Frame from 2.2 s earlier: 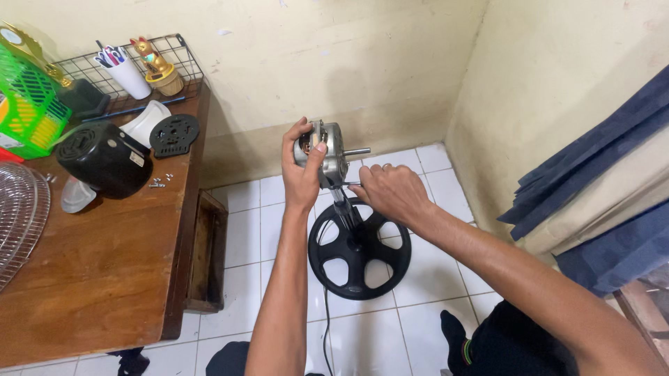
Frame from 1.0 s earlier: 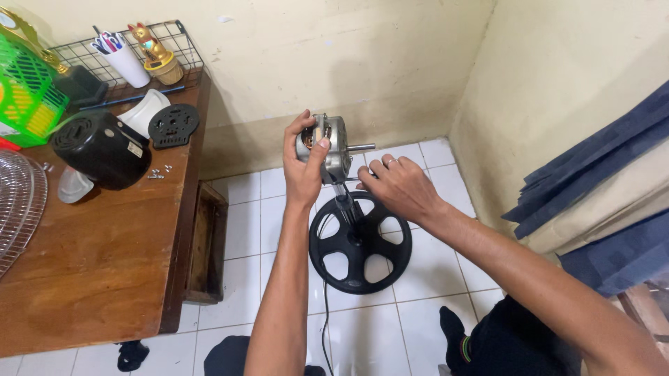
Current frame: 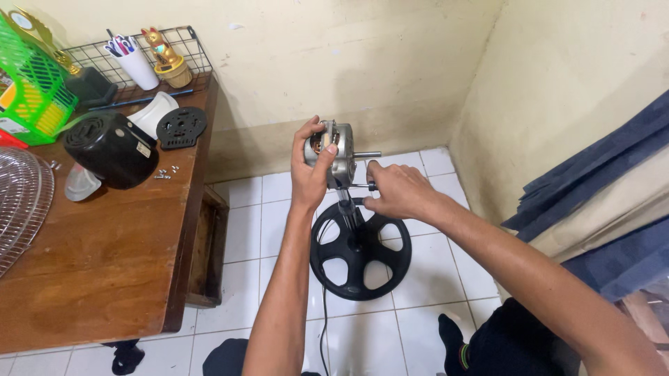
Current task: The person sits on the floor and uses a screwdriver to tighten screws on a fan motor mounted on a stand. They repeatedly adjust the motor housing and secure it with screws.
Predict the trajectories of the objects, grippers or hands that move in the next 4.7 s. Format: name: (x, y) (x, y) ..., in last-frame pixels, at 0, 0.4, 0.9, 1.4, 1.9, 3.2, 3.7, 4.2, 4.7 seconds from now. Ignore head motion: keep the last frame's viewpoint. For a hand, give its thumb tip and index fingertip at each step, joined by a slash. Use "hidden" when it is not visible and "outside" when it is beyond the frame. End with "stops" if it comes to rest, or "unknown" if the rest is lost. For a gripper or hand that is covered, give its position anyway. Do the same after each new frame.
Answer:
black-handled screwdriver: (369, 186) (362, 186) stops
right hand: (365, 195)/(374, 179) (359, 192)/(376, 188) (357, 189)/(367, 194) (362, 197)/(371, 185) (357, 189)/(369, 187) (356, 190)/(372, 188) (354, 187)/(370, 198) (353, 189)/(369, 199) (356, 192)/(379, 186)

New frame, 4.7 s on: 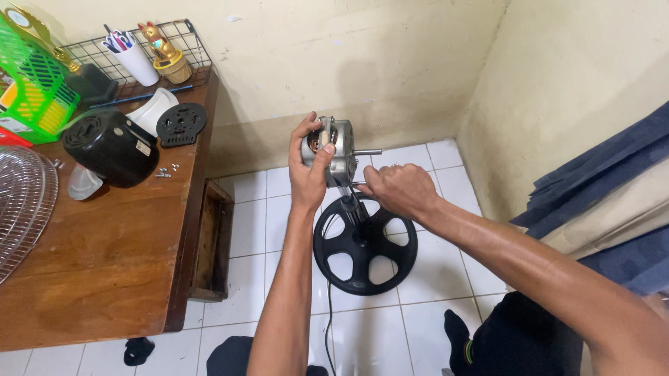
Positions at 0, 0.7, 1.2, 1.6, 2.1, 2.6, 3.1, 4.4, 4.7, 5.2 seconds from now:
black-handled screwdriver: (361, 185) (375, 181) (371, 182) (368, 181) (377, 177) (370, 184) (371, 182) (373, 184) (378, 182) (368, 184)
right hand: (359, 189)/(382, 183) (369, 189)/(374, 184) (376, 186)/(372, 177) (366, 185)/(371, 183) (367, 190)/(379, 176) (364, 179)/(376, 193) (366, 189)/(380, 184) (366, 179)/(380, 196) (367, 190)/(379, 180) (365, 184)/(378, 188)

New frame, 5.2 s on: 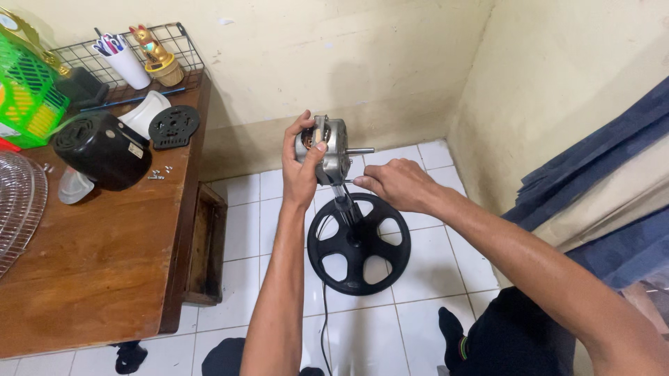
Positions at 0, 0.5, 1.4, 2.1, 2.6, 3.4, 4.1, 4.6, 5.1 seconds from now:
black-handled screwdriver: (361, 182) (378, 181) (344, 149) (357, 126) (343, 123) (349, 143) (356, 149) (364, 148) (298, 212)
left hand: (323, 145)/(314, 121) (322, 144)/(313, 118) (314, 142)/(310, 117) (306, 131)/(308, 119) (307, 131)/(315, 118) (321, 139)/(322, 124) (318, 139)/(320, 115) (298, 164)/(281, 141) (282, 212)/(277, 198)
right hand: (357, 181)/(371, 185) (368, 197)/(382, 187) (342, 154)/(328, 135) (347, 134)/(338, 118) (335, 132)/(329, 114) (345, 146)/(339, 124) (347, 152)/(342, 128) (353, 149)/(350, 127) (293, 222)/(300, 207)

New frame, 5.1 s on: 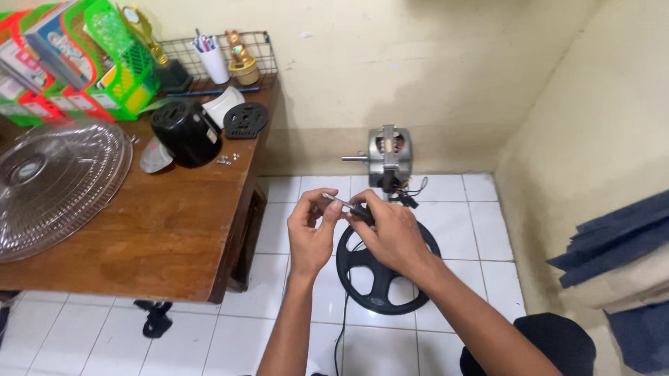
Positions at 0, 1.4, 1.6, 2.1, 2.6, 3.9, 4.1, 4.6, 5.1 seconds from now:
black-handled screwdriver: (352, 207) (230, 172) (229, 171) (223, 175) stops
long silver screw: (224, 162) (224, 162) (224, 162) hidden hidden (402, 251) (407, 255) (406, 266) (404, 268)
left hand: (340, 204)/(335, 191) (225, 185)/(215, 163) (226, 183)/(221, 163) (224, 186)/(210, 160) (213, 180)/(197, 161) (396, 257)/(396, 246) (402, 260)/(402, 252) (399, 268)/(398, 265) (410, 273)/(406, 265)
right hand: (348, 215)/(356, 202) (235, 176)/(236, 167) (233, 172)/(234, 162) (229, 150)/(223, 146) (219, 159)/(217, 153) (410, 243)/(407, 249) (417, 254)/(414, 255) (415, 265)/(412, 265) (412, 263)/(402, 277)

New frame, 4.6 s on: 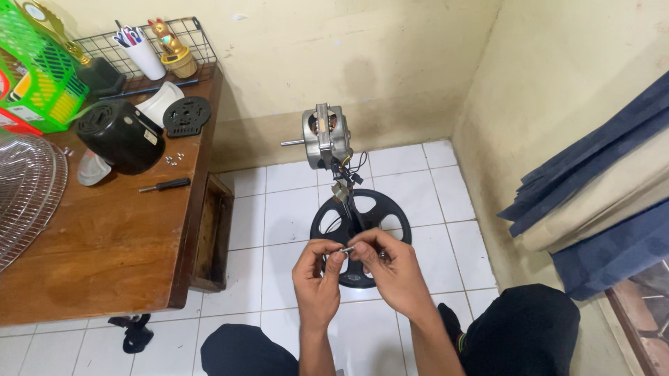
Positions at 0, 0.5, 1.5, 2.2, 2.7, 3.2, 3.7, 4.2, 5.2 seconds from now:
long silver screw: (347, 250) (345, 252) (349, 257) (345, 256) (353, 259) (356, 256) (354, 258) (357, 262) (346, 258)
left hand: (341, 253)/(341, 249) (349, 256)/(346, 249) (348, 260)/(346, 252) (344, 257)/(342, 254) (348, 259)/(347, 256) (351, 258)/(349, 255) (349, 259)/(348, 255) (355, 262)/(353, 258) (339, 246)/(342, 268)
right hand: (354, 247)/(354, 247) (354, 245)/(347, 260) (359, 257)/(353, 256) (353, 256)/(354, 260) (361, 247)/(358, 264) (359, 261)/(359, 253) (357, 262)/(356, 256) (365, 250)/(353, 266) (352, 255)/(353, 261)

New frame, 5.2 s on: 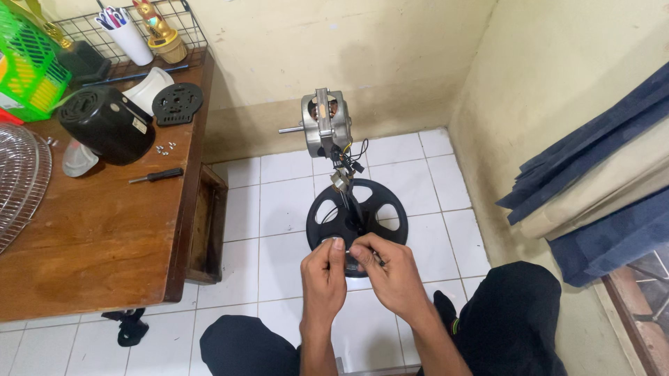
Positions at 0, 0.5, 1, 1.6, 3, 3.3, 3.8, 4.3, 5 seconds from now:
long silver screw: (347, 251) (348, 250) (347, 250) (348, 256) (316, 169) (317, 162) stops
left hand: (340, 238)/(343, 260) (341, 247)/(342, 258) (341, 250)/(345, 253) (341, 242)/(344, 262) (313, 172)/(311, 171) (316, 167)/(314, 165) (317, 161)/(315, 160) (320, 165)/(318, 160) (320, 164)/(321, 160)
right hand: (353, 248)/(353, 253) (356, 245)/(357, 256) (355, 247)/(356, 257) (355, 252)/(359, 257) (294, 100)/(308, 101) (293, 103)/(308, 101) stops

